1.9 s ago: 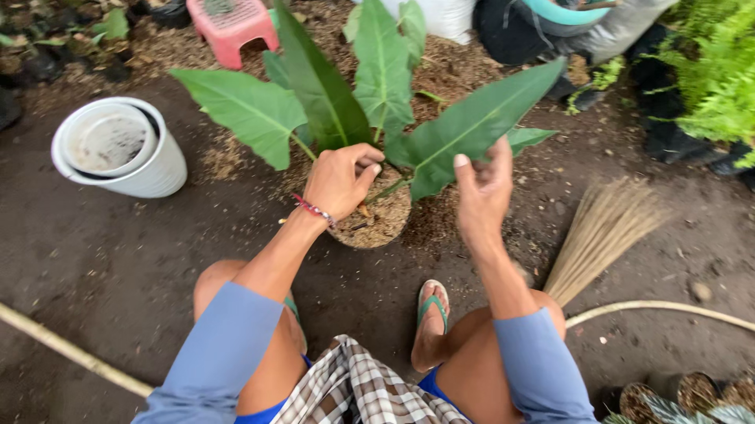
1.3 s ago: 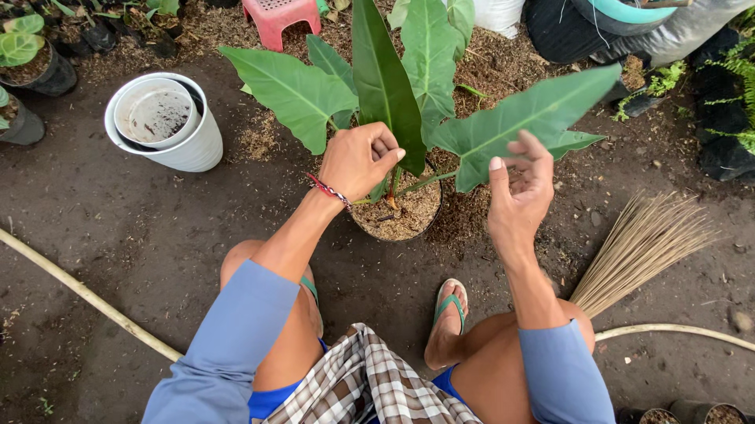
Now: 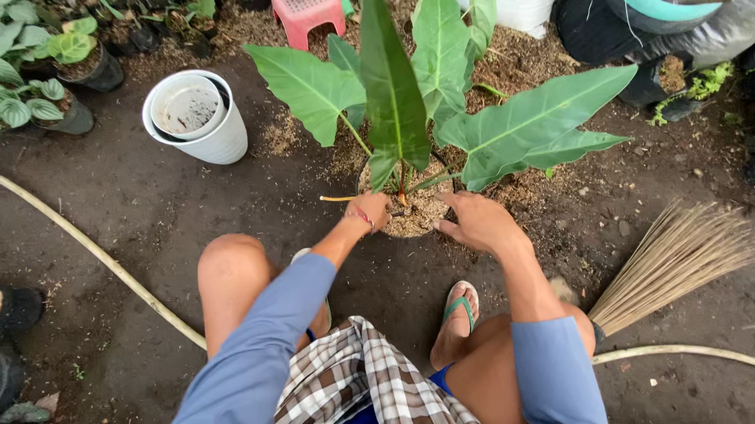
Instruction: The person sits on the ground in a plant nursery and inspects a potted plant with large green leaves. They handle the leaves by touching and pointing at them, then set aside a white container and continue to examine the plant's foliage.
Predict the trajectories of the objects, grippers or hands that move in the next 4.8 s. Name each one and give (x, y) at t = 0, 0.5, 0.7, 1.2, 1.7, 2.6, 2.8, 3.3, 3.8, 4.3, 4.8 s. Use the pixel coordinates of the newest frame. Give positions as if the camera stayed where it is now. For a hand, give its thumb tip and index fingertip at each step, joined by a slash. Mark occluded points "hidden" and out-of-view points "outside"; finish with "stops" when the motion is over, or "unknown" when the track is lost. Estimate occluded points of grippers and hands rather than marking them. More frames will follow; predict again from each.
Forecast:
left hand: (385, 215)/(385, 208) (388, 214)/(387, 210) (407, 221)/(403, 219) (437, 184)/(441, 174) (437, 182)/(440, 172) (438, 183)/(432, 177) (442, 185)/(435, 176) (446, 181)/(441, 174) (448, 174)/(442, 170) (443, 181)/(444, 174) (444, 179)/(440, 176)
right hand: (439, 225)/(439, 193) (442, 235)/(444, 204) (445, 222)/(447, 192) (465, 163)/(468, 164) (461, 173)/(462, 166) (450, 178)/(454, 169) (452, 176)/(456, 169) (466, 174)/(467, 167) (466, 170)/(468, 164) (468, 168)/(467, 160) (455, 171)/(459, 158)

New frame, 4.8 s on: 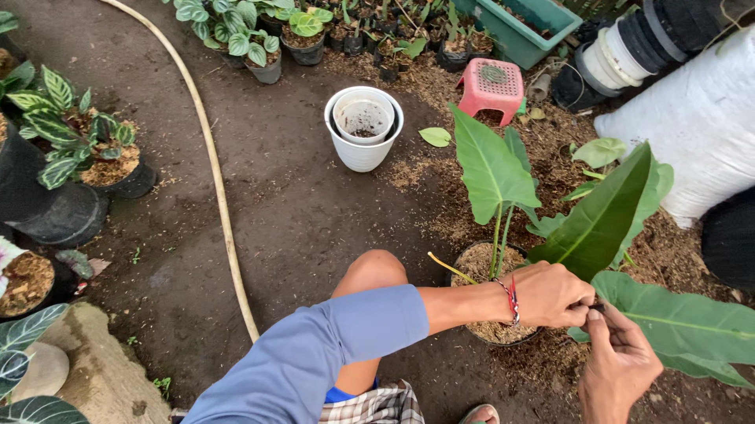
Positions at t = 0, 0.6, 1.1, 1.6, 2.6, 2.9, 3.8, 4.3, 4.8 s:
small dark brown piece of plant debris: (596, 309) (604, 307) (594, 304) (592, 303) (591, 293) (595, 299) (591, 300) (588, 293) (597, 299)
left hand: (587, 314)/(579, 308) (594, 308)/(591, 306) (593, 310)/(579, 299) (581, 305)/(575, 298) (587, 295)/(583, 290) (595, 302)/(584, 296) (593, 297)/(584, 291) (585, 295)/(584, 287) (590, 307)/(593, 295)
right hand: (594, 313)/(604, 304) (603, 312)/(610, 301) (590, 310)/(595, 300) (586, 308)/(590, 297) (592, 304)/(596, 292) (590, 304)/(594, 296) (586, 304)/(586, 299) (614, 305)/(625, 301) (597, 304)/(606, 296)

